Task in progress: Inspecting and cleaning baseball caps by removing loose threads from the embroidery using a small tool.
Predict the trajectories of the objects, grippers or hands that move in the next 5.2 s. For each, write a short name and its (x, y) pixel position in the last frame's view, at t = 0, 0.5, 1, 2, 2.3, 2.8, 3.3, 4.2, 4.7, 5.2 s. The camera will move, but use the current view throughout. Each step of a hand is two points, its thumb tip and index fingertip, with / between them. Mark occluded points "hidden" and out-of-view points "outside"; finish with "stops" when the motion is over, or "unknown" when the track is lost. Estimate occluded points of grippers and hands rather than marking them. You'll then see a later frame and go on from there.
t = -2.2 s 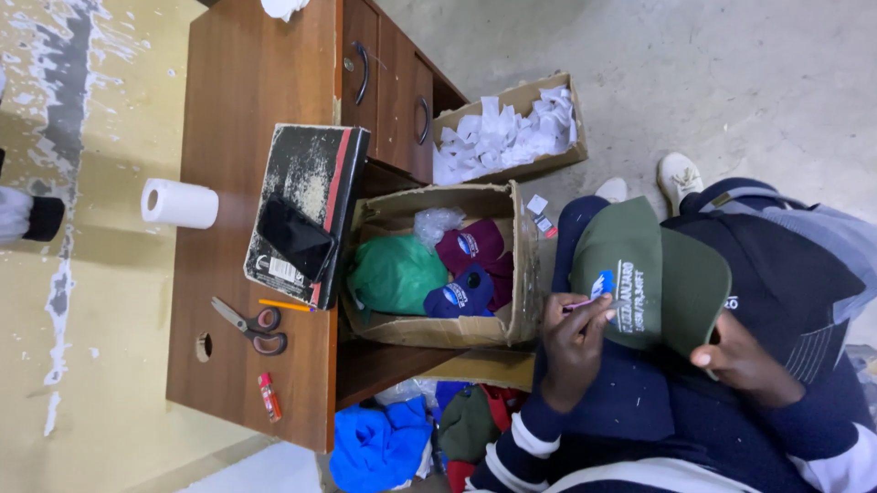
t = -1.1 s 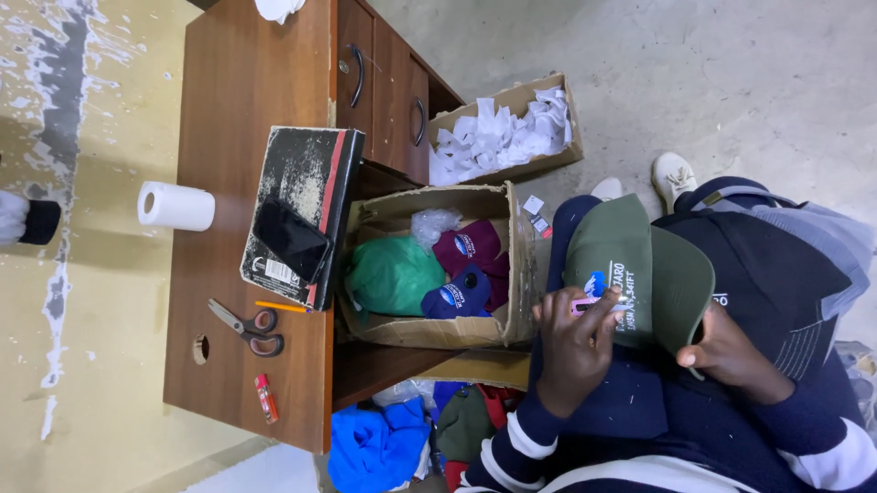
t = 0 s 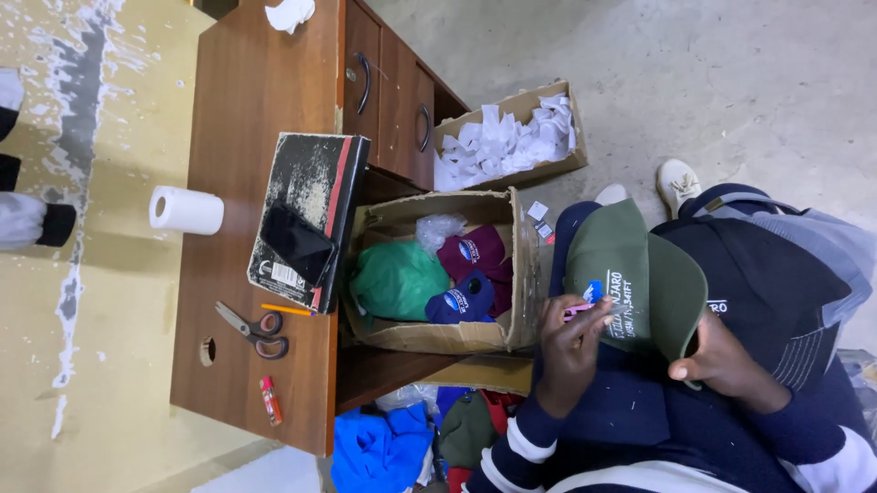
small pink thread snips: (582, 310) (581, 308) (580, 305) (574, 305) (578, 305) (581, 305) (579, 306) (584, 310) (564, 306) (563, 307)
left hand: (607, 321)/(609, 298) (604, 320)/(610, 296) (606, 321)/(608, 295) (603, 316)/(601, 294) (605, 318)/(605, 295) (606, 318)/(609, 295) (606, 318)/(608, 295) (608, 321)/(611, 298) (594, 317)/(589, 291) (589, 319)/(587, 289)
right hand: (670, 375)/(660, 285) (671, 373)/(663, 287) (672, 372)/(662, 291) (671, 380)/(665, 290) (675, 382)/(666, 288) (668, 375)/(668, 286) (670, 372)/(668, 290) (670, 381)/(663, 295) (685, 390)/(671, 301) (676, 407)/(667, 304)

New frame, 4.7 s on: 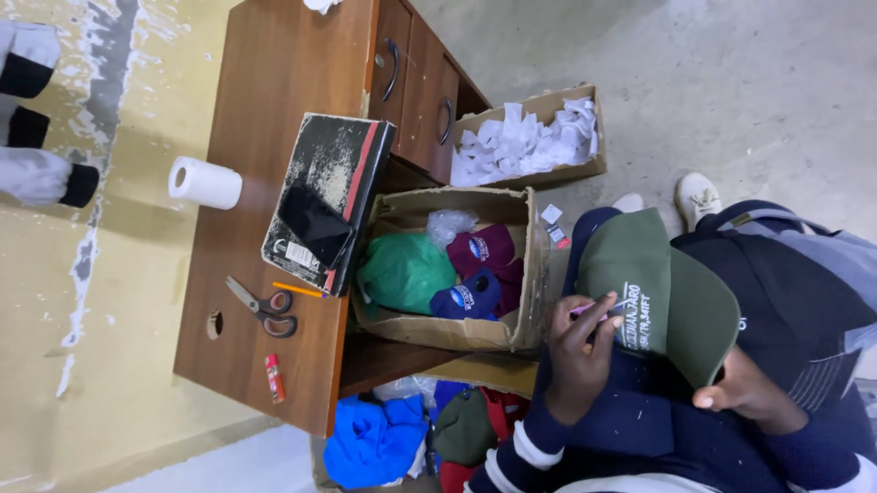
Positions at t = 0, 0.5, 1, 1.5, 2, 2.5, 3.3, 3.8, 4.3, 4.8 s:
right hand: (698, 405)/(689, 314) (687, 421)/(684, 317) (684, 416)/(678, 324) (670, 429)/(664, 340) (672, 436)/(673, 336) (689, 428)/(682, 331) (697, 437)/(689, 341) (685, 441)/(683, 345) (700, 439)/(693, 348) (703, 439)/(695, 348)

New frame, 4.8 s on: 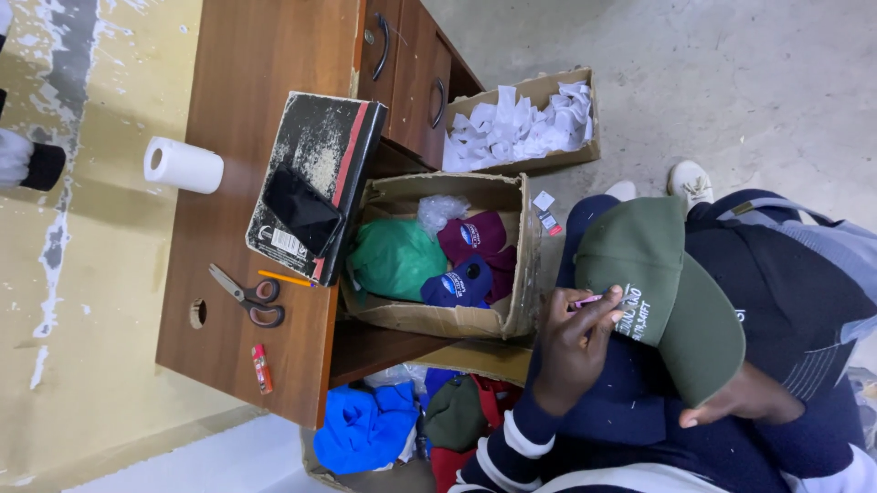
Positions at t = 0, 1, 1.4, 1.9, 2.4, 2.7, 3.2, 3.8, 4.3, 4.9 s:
right hand: (695, 424)/(689, 335) (703, 409)/(690, 320) (705, 409)/(698, 316) (705, 404)/(687, 318) (701, 405)/(688, 309) (706, 404)/(691, 304) (704, 406)/(688, 311) (702, 406)/(686, 308) (702, 401)/(690, 302) (694, 403)/(683, 311)

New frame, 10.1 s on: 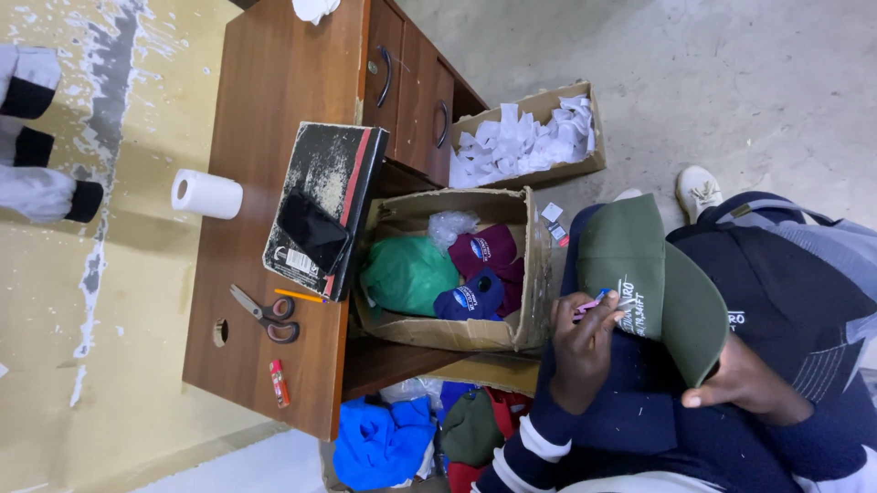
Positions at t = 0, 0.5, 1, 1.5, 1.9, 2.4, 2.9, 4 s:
olive green embroidered baseball cap: (650, 282) (649, 281) (651, 281) (651, 280) (654, 278) (649, 272) (658, 275) (668, 274)
small pink thread snips: (589, 305) (588, 302) (590, 300) (595, 304) (595, 304) (578, 328) (544, 262) (647, 380)
left hand: (614, 316)/(615, 294) (616, 314)/(615, 290) (618, 313)/(617, 287) (620, 316)/(625, 296) (623, 316)/(622, 292) (587, 324)/(599, 325) (545, 256)/(548, 240) (654, 353)/(662, 322)
right hand: (693, 405)/(683, 306) (685, 408)/(681, 305) (686, 404)/(682, 304) (696, 402)/(686, 300) (695, 398)/(686, 303) (697, 348)/(682, 296) (705, 368)/(684, 296) (741, 336)/(703, 286)

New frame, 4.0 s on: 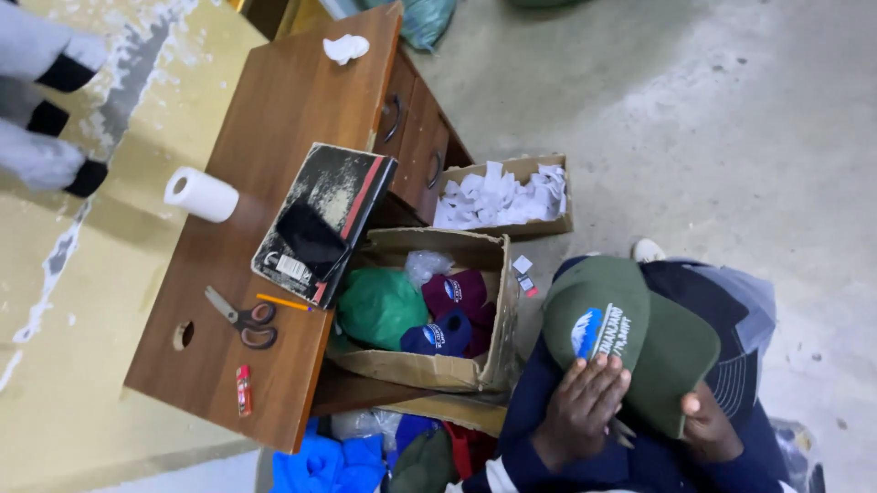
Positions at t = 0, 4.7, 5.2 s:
left hand: (619, 403)/(626, 374) (628, 399)/(619, 362) (589, 433)/(611, 438)

